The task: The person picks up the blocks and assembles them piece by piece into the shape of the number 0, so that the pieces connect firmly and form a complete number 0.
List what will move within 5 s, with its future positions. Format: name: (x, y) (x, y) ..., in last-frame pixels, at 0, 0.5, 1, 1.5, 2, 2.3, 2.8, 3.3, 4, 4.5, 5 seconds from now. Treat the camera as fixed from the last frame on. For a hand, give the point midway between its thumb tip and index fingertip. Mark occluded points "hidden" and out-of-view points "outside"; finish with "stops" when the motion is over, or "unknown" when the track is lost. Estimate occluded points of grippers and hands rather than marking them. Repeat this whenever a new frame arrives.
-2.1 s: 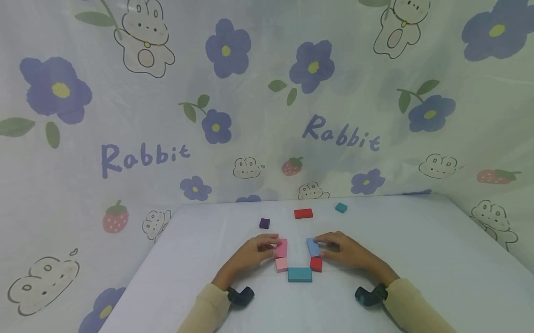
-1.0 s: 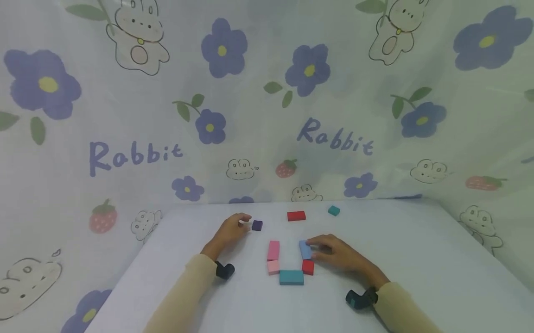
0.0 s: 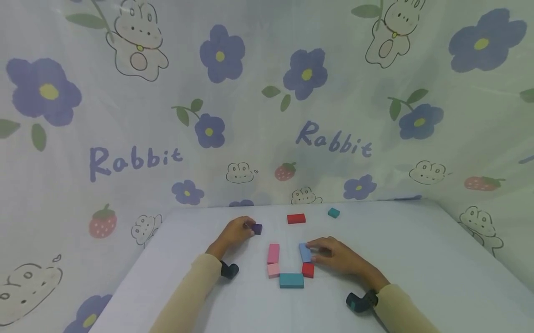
small purple block: (257, 228) (265, 226) (272, 231) (279, 235) (277, 237) (277, 238) stops
left hand: (244, 230) (252, 228) (259, 233) (267, 236) stops

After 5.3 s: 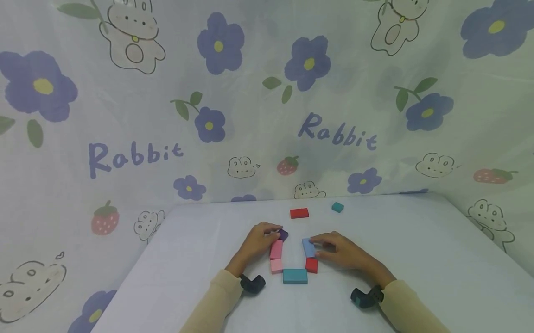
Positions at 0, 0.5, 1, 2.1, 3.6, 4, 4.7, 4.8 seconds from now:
left hand: (272, 232) (271, 232) (271, 232) (266, 231) (267, 252) stops
right hand: (304, 250) (304, 250) (304, 250) (306, 244) (334, 206) (332, 206) stops

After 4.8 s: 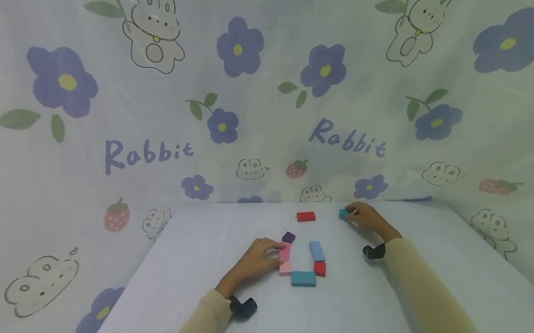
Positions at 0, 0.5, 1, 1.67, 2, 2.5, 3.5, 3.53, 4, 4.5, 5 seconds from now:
small teal block: (343, 214) (336, 216) (319, 224) (311, 235) stops
right hand: (338, 214) (331, 217) (312, 226) (306, 236) stops

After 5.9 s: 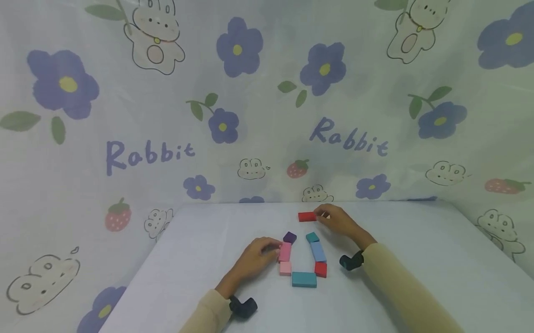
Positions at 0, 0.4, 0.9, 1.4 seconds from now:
right hand: (307, 218) (299, 217) (299, 220) (294, 224)

